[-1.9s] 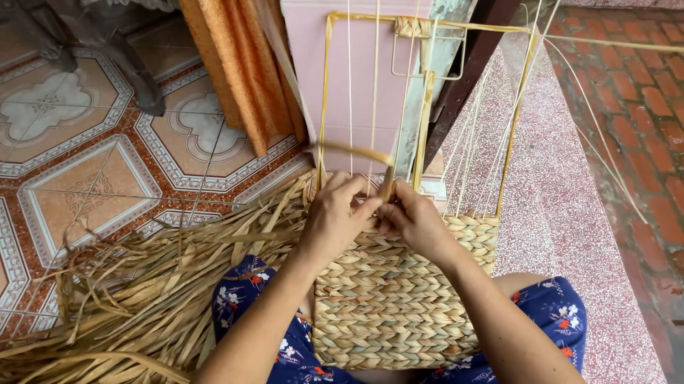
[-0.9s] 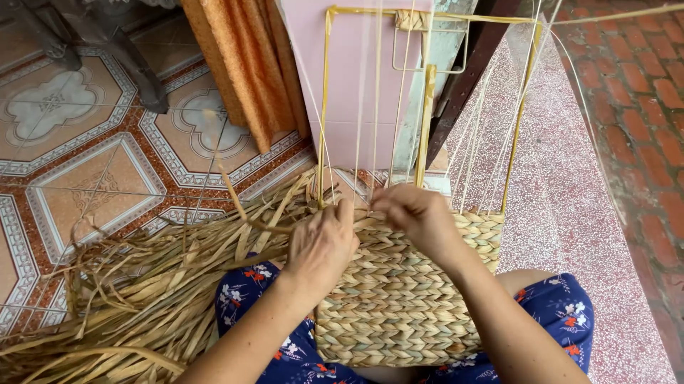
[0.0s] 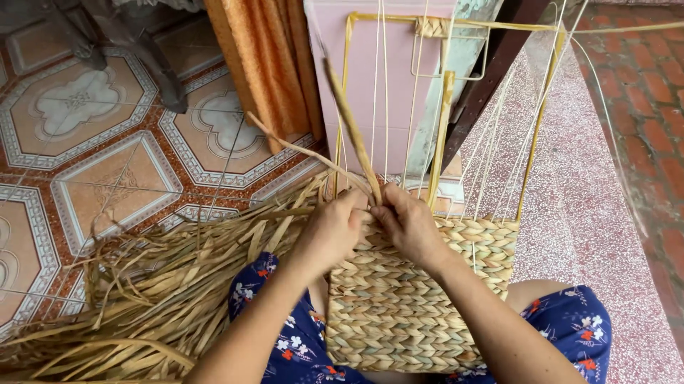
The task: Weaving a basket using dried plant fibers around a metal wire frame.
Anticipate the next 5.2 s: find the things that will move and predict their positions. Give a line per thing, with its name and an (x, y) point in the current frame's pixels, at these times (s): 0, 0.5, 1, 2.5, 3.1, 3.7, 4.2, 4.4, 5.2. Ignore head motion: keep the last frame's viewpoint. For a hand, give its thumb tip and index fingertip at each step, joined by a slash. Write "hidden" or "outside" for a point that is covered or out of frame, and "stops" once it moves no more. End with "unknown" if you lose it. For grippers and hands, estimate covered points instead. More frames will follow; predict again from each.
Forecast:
dried fiber strand: (305, 151) (280, 144) (353, 233) (326, 238) (326, 235) (294, 154) (287, 192) (285, 194) (309, 201)
left hand: (366, 204)/(365, 204) (362, 224)/(362, 204) (346, 244)/(341, 216) (315, 218)/(306, 213) (327, 238)/(315, 228) (337, 237)/(322, 230) (335, 220)/(342, 218) (333, 223)/(339, 221) (339, 221)/(347, 222)
right hand: (374, 209)/(381, 210) (372, 214)/(372, 211) (368, 210)/(376, 204) (346, 219)/(349, 212) (353, 220)/(347, 213) (342, 213)/(349, 205) (344, 224)/(345, 214) (355, 236)/(344, 214) (372, 233)/(357, 218)

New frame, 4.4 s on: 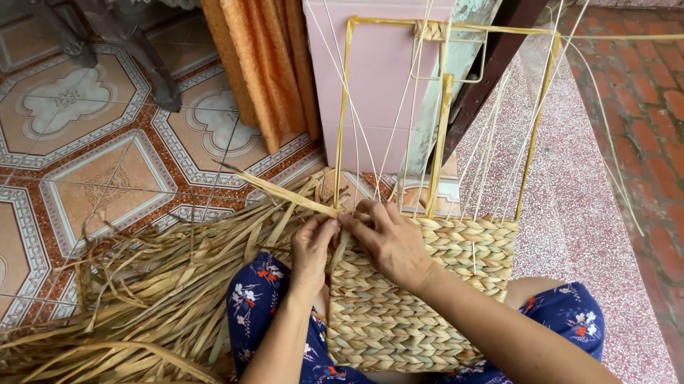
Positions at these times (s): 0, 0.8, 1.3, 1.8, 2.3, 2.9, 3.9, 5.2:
dried fiber strand: (283, 193) (307, 200) (330, 215) (325, 214) (302, 207) (269, 215) (268, 179) (388, 309)
left hand: (332, 222)/(338, 219) (338, 220)/(345, 220) (338, 218)/(346, 214) (328, 211)/(334, 211) (296, 199)/(304, 203) (303, 246)/(287, 239) (329, 211)/(332, 205) (335, 212)/(343, 200)
right hand: (354, 234)/(343, 212) (371, 231)/(356, 216) (350, 225)/(342, 215) (372, 214)/(354, 203) (376, 210)/(355, 194) (314, 213)/(332, 208) (309, 211)/(312, 197) (365, 285)/(355, 268)

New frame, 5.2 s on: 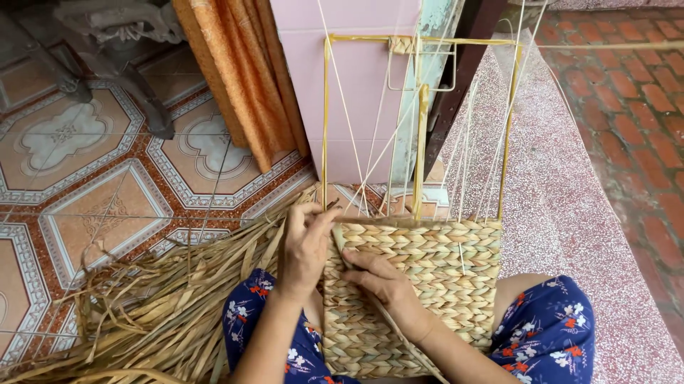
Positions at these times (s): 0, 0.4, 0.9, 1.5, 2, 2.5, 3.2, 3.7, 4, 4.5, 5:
dried fiber strand: (383, 311) (407, 289) (377, 292) (357, 289) (357, 289) (357, 289) (406, 230) (455, 195) (432, 180) (383, 213) (387, 219)
left hand: (325, 220)/(332, 207) (335, 223)/(342, 210) (340, 212)/(336, 203) (344, 214)/(353, 204) (316, 207)/(329, 205) (330, 215)/(324, 200) (342, 211)/(341, 210) (358, 213)/(354, 212) (356, 210)/(354, 205) (365, 213)/(365, 212) (364, 201)/(359, 192)
right hand: (358, 289)/(347, 273) (360, 226)/(367, 204) (355, 211)/(351, 200) (363, 224)/(372, 208) (375, 225)/(392, 222) (373, 225)/(397, 225) (383, 246)/(373, 242) (388, 209)/(376, 198) (378, 199)/(373, 197) (397, 222)/(403, 210) (402, 226)/(421, 223)

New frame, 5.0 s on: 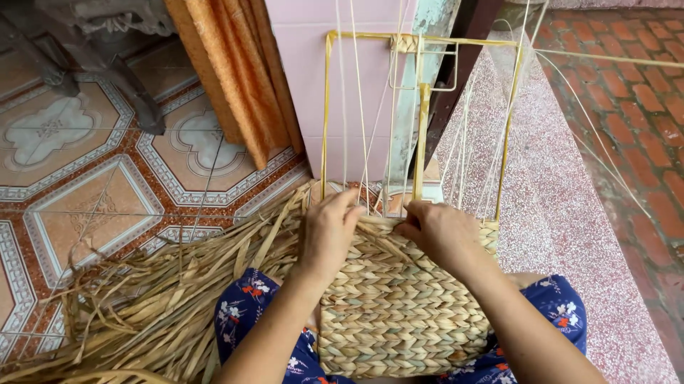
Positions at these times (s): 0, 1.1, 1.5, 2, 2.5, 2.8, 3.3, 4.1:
dried fiber strand: (383, 222) (374, 232) (415, 289) (419, 286) (390, 246) (386, 247) (438, 172) (405, 224)
left hand: (359, 204)/(354, 195) (360, 212)/(358, 206) (370, 216)/(378, 214) (376, 215)/(375, 204) (375, 210)/(370, 207) (375, 208)/(369, 206) (384, 213)/(377, 213) (390, 207)/(394, 208)
right hand: (397, 229)/(416, 225) (376, 217)/(373, 202) (384, 228)/(393, 215) (400, 227)/(412, 223) (398, 273)/(405, 265) (390, 275)/(401, 262) (414, 214)/(409, 204) (416, 224)/(429, 221)

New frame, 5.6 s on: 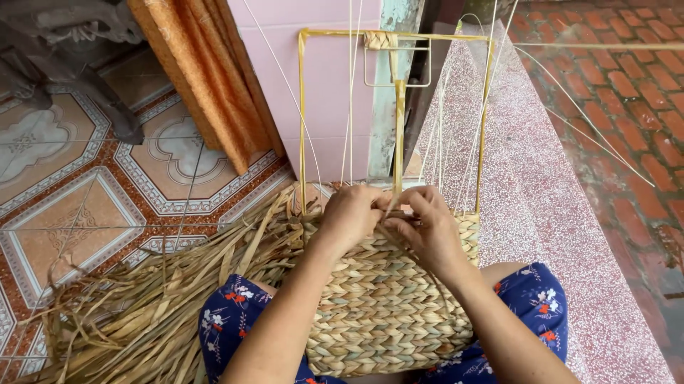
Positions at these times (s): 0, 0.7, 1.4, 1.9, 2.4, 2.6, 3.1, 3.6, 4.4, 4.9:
long pale fiber strand: hidden hidden hidden hidden (277, 213) (291, 213) (477, 211) (453, 98) (537, 282) (569, 293)
left hand: (379, 210)/(385, 211) (375, 215)/(371, 209) (276, 226)/(257, 222) (287, 244)/(288, 243) (274, 209)/(279, 207) (311, 208)/(319, 199) (376, 215)/(371, 210) (390, 215)/(388, 206) (387, 213)/(381, 211) (397, 222)/(390, 216)
right hand: (389, 218)/(393, 210) (391, 218)/(398, 213) (391, 220)/(398, 217) (394, 218)/(400, 216) (395, 219)/(402, 216) (395, 221)/(403, 218) (540, 198)/(532, 190) (640, 274)/(628, 260) (395, 223)/(404, 215) (414, 202)/(418, 196)

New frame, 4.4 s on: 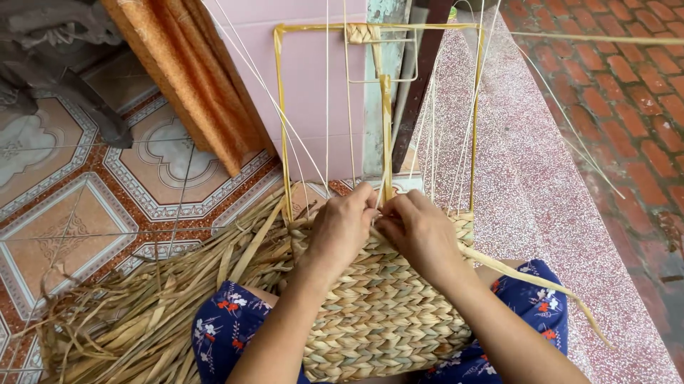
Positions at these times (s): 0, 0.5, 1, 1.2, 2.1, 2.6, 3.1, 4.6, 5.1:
long pale fiber strand: (524, 277) (555, 287) (551, 300) (552, 302) (515, 302) (515, 303) (518, 304) (492, 297) (478, 278)
left hand: (376, 212)/(370, 210) (386, 221)/(380, 215) (378, 205)/(373, 208) (375, 208)/(377, 213) (239, 185)/(243, 183) (278, 243)/(285, 237) (284, 236)/(287, 231) (393, 232)/(393, 225) (378, 204)/(375, 212)
right hand: (383, 222)/(392, 214) (402, 201)/(406, 195) (410, 196)/(400, 182) (401, 194)/(395, 181) (436, 218)/(439, 217) (439, 221)/(437, 214) (438, 221)/(437, 215) (597, 265)/(602, 243) (404, 214)/(406, 210)

